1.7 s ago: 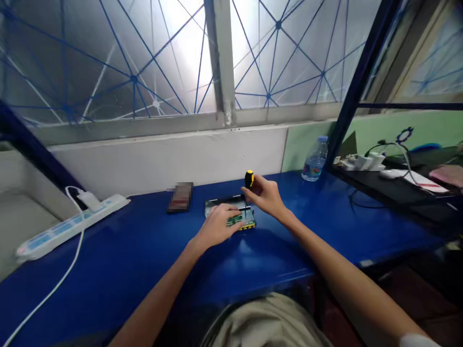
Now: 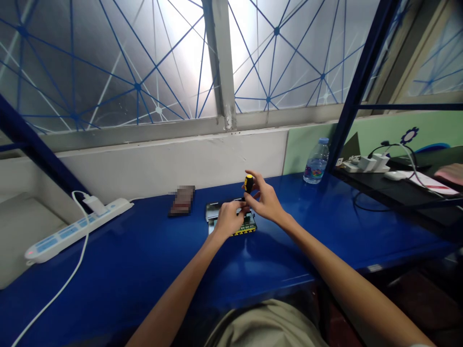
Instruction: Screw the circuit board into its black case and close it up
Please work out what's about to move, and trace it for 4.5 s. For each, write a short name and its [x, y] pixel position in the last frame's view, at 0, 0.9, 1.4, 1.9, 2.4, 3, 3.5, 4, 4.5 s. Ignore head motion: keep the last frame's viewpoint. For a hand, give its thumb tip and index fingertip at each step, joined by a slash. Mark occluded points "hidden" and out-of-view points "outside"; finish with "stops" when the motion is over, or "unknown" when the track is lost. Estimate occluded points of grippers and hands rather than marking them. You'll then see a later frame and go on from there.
right hand: [248, 195]/[245, 171] [247, 195]/[245, 172] [241, 196]/[244, 176] [245, 196]/[244, 185] [240, 197]/[243, 182] [244, 196]/[243, 183] [239, 199]/[242, 189] [245, 197]/[244, 187] [242, 196]/[243, 184]

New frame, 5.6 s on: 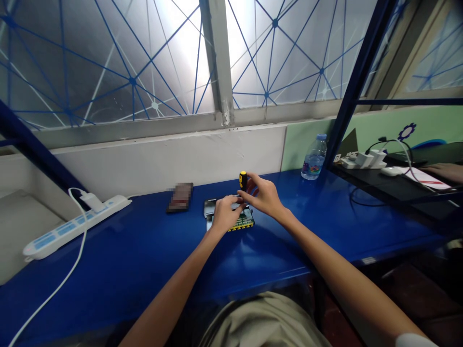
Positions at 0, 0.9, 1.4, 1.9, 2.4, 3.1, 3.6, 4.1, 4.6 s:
yellow and black screwdriver: [243, 186] [245, 186] [245, 188] [243, 187] [241, 186] [243, 185] [259, 176] [256, 180] [259, 176]
right hand: [239, 192]/[241, 177] [243, 191]/[241, 175] [238, 193]/[241, 176] [242, 193]/[238, 173] [242, 192]/[239, 172] [241, 191]/[240, 175] [255, 178]/[258, 164] [254, 183]/[255, 170] [254, 177]/[259, 166]

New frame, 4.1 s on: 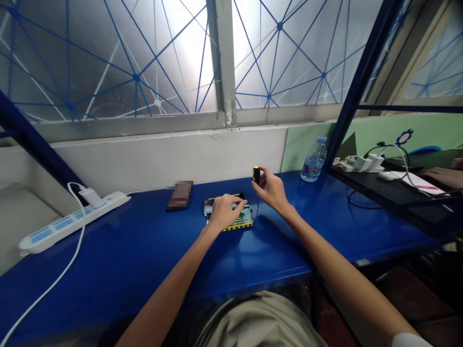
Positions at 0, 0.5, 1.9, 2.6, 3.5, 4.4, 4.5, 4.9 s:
yellow and black screwdriver: [257, 180] [260, 176] [258, 173] [231, 177] [214, 184] [213, 185] [213, 184] [219, 184]
left hand: [245, 202]/[246, 206] [242, 204]/[248, 204] [246, 204]/[247, 210] [228, 205]/[228, 207] [220, 211]/[220, 212] [221, 207]/[220, 208] stops
right hand: [254, 183]/[256, 170] [255, 177]/[260, 166] [253, 176]/[261, 163] [225, 180]/[230, 168] [208, 185]/[211, 183] [206, 189]/[213, 182] [208, 190]/[212, 178] [217, 191]/[217, 172]

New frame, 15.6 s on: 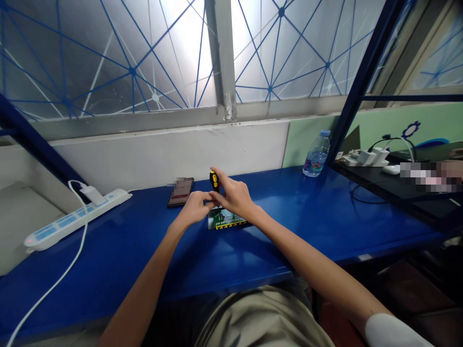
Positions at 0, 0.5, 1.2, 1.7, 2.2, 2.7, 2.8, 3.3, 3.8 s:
yellow and black screwdriver: [215, 184] [218, 184] [214, 178] [215, 178] [235, 176] [272, 191] [272, 191] [274, 199] [274, 199]
green circuit board on its base: [229, 219] [229, 219] [229, 219] [229, 219] [229, 219] [233, 215] [233, 215] [234, 214] [234, 208]
left hand: [218, 203]/[219, 208] [218, 203]/[219, 209] [218, 195]/[219, 199] [218, 196]/[219, 199] [228, 200]/[229, 202] [224, 208]/[225, 209] [223, 208]/[225, 209] [221, 204]/[223, 209] [220, 197]/[223, 201]
right hand: [213, 192]/[211, 168] [214, 191]/[213, 168] [236, 165]/[235, 160] [242, 170]/[235, 170] [227, 171]/[227, 164] [266, 185]/[268, 185] [266, 185]/[269, 186] [265, 182]/[272, 179] [249, 183]/[255, 187]

